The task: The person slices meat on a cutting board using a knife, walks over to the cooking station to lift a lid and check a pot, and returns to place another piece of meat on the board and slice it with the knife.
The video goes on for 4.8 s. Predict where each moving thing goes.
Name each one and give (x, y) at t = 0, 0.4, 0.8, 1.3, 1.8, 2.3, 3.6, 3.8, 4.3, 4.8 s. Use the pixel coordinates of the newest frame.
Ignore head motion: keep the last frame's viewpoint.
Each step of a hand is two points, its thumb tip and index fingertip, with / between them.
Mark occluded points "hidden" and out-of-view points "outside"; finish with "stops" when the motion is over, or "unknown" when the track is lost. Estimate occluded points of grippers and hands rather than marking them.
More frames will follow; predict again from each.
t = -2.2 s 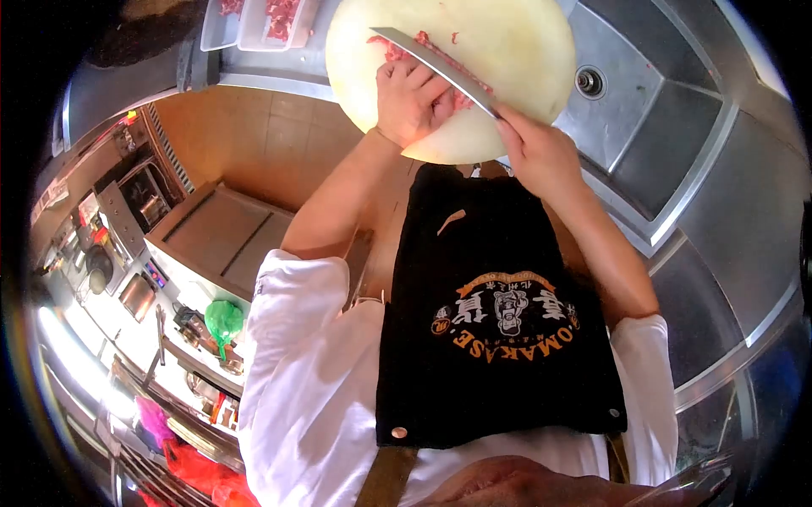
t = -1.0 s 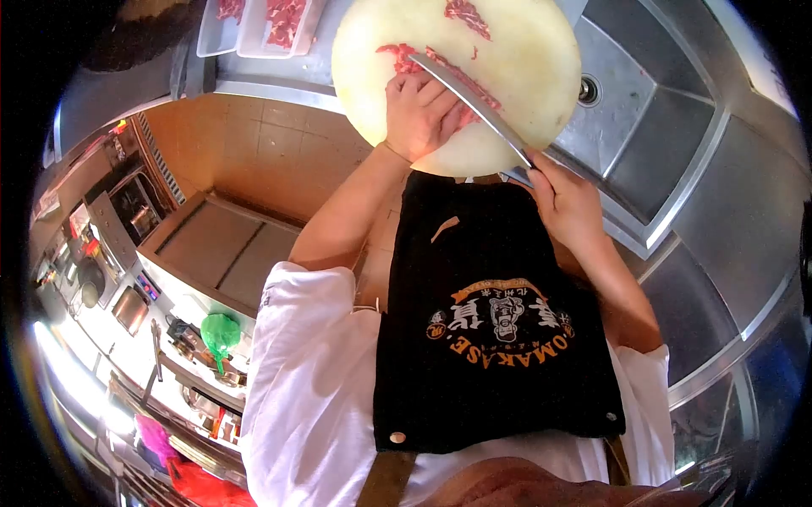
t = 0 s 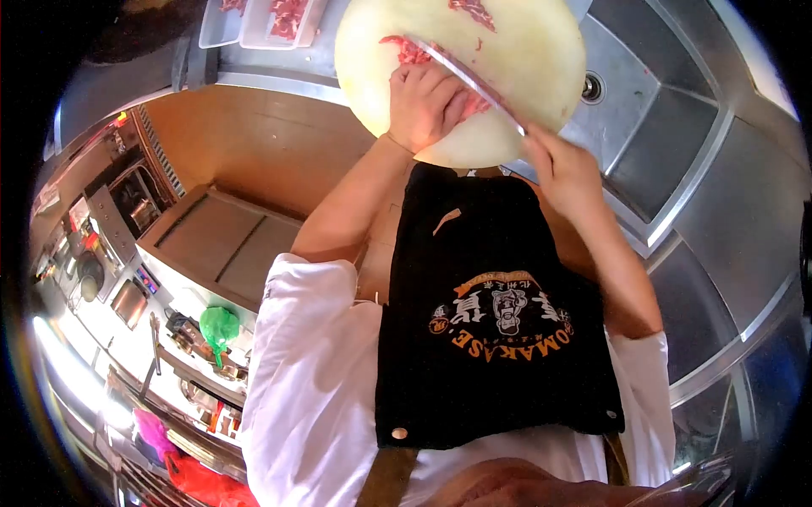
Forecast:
steel kitchen knife: (468, 80) (458, 70) (424, 32) (486, 97) (451, 62) (476, 86) (482, 94) (415, 27) (456, 74) (417, 19)
right hand: (526, 142)/(523, 119) (512, 133)/(509, 113) (485, 76)/(479, 65) (540, 165)/(537, 145) (503, 114)/(499, 93) (533, 148)/(528, 130) (532, 152)/(527, 129) (469, 63)/(466, 50) (510, 137)/(506, 113) (457, 48)/(457, 38)

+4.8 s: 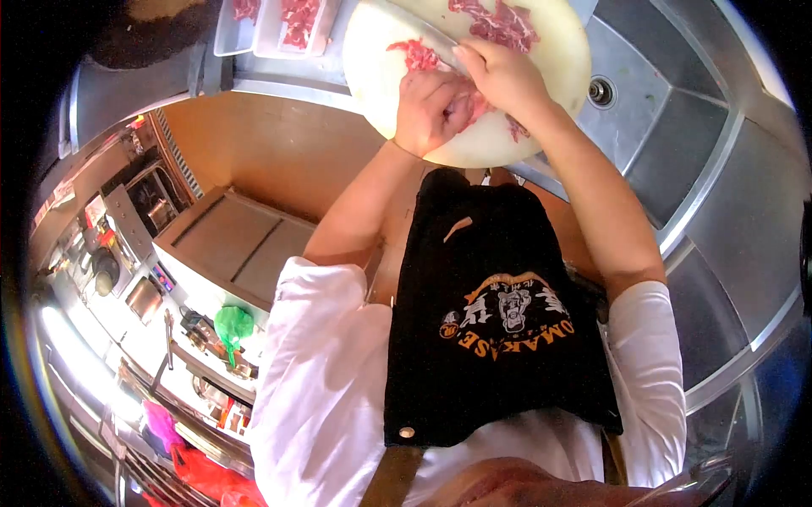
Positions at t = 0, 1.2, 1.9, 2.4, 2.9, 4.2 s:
steel kitchen knife: (421, 28) (469, 90) (446, 78) (445, 20) (438, 75) (465, 92)
right hand: (461, 55)/(462, 45) (523, 146)/(519, 129) (504, 135)/(499, 114) (474, 58)/(469, 45) (494, 128)/(487, 107) (524, 145)/(518, 126)

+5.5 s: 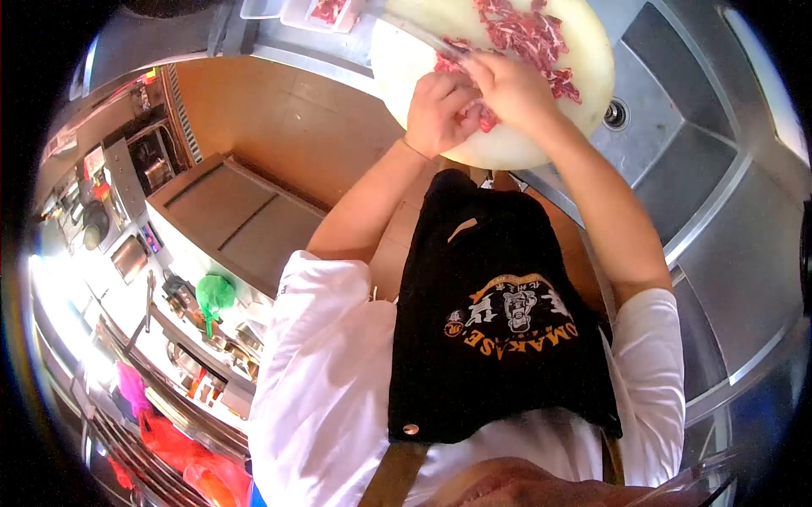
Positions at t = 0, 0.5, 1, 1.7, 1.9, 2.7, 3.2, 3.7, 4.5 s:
steel kitchen knife: (429, 41) (498, 113) (509, 116) (510, 122) (474, 88) (501, 114) (493, 100) (511, 122) (494, 66)
left hand: (472, 106)/(477, 95) (485, 117)/(490, 100) (483, 115)/(488, 102) (487, 115)/(488, 102) (484, 115)/(485, 102) (483, 117)/(485, 105) (484, 115)/(487, 106) (487, 120)/(490, 106) (487, 121)/(488, 111)
right hand: (471, 65)/(467, 59) (550, 180)/(548, 157) (555, 177)/(549, 153) (558, 185)/(556, 163) (532, 148)/(526, 127) (559, 176)/(553, 150) (542, 148)/(533, 133) (568, 183)/(562, 159) (544, 117)/(536, 100)

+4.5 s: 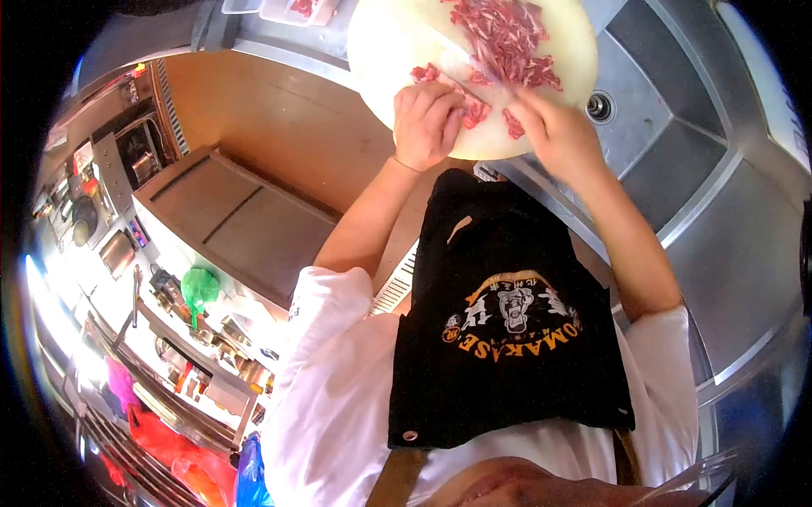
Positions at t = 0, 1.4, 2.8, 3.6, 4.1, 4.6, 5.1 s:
steel kitchen knife: (464, 55) (469, 86) (443, 90) (488, 63) (471, 112) (450, 97) (462, 114)
left hand: (460, 111)/(460, 100) (466, 116)/(462, 104) (458, 115)/(456, 93) (451, 111)/(443, 93) (451, 110)/(450, 93) stops
right hand: (516, 105)/(509, 89) (526, 131)/(518, 109) (502, 139)/(493, 118) (541, 125)/(537, 105) (525, 178)/(523, 151) (500, 154)/(493, 122) (522, 181)/(516, 149)

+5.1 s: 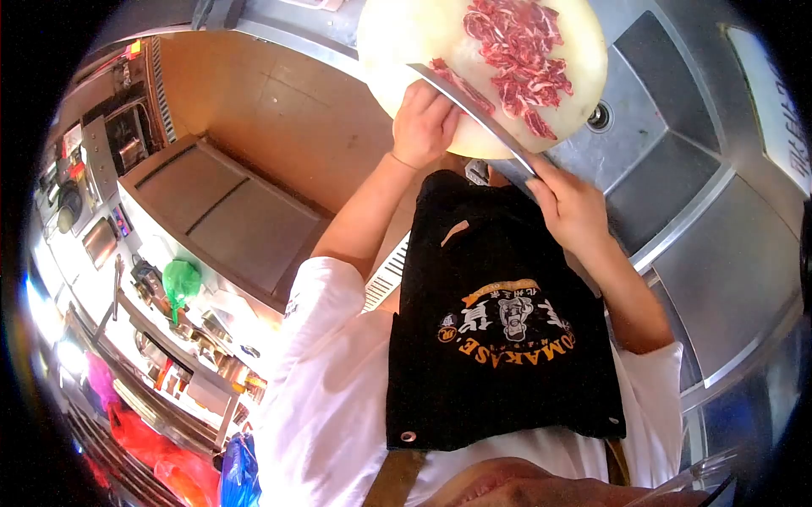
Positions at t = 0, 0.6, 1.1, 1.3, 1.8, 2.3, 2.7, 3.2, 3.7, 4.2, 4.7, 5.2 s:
steel kitchen knife: (475, 112) (460, 96) (472, 111) (462, 98) (420, 49) (501, 91) (482, 100) (485, 111) (471, 97) (478, 109) (488, 51) (485, 120)
right hand: (530, 183)/(526, 151) (508, 161)/(504, 130) (528, 181)/(525, 150) (513, 161)/(509, 131) (467, 76)/(467, 63) (551, 167)/(545, 150) (539, 165)/(536, 138) (534, 178)/(529, 147) (525, 156)/(519, 128) (531, 174)/(527, 146) (531, 106)/(525, 92) (535, 186)/(533, 155)

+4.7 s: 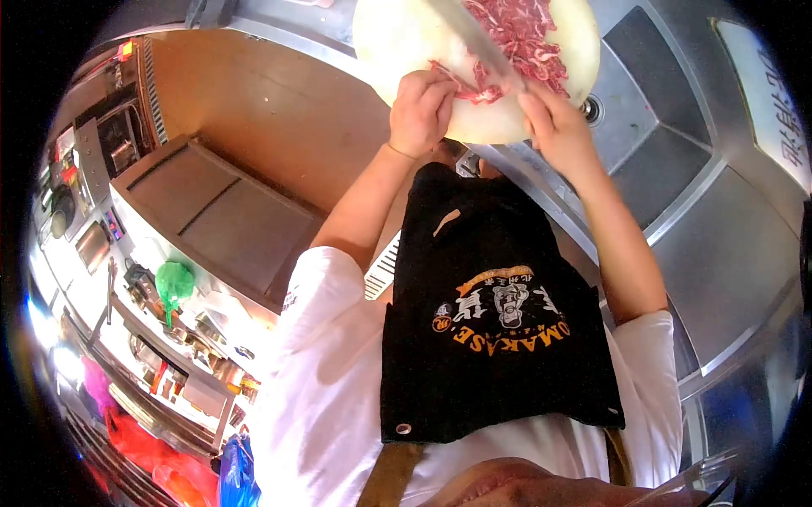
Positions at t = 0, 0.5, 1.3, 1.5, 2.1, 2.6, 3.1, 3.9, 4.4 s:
steel kitchen knife: (480, 44) (477, 112) (450, 12) (467, 93) (453, 87) (470, 104) (424, 62) (417, 59) (456, 83)
right hand: (523, 97)/(516, 84) (528, 177)/(525, 145) (472, 56)/(471, 41) (523, 145)/(516, 120) (502, 136)/(497, 115) (528, 160)/(520, 134) (479, 106)/(472, 90) (480, 103)/(474, 86) (518, 136)/(514, 119)

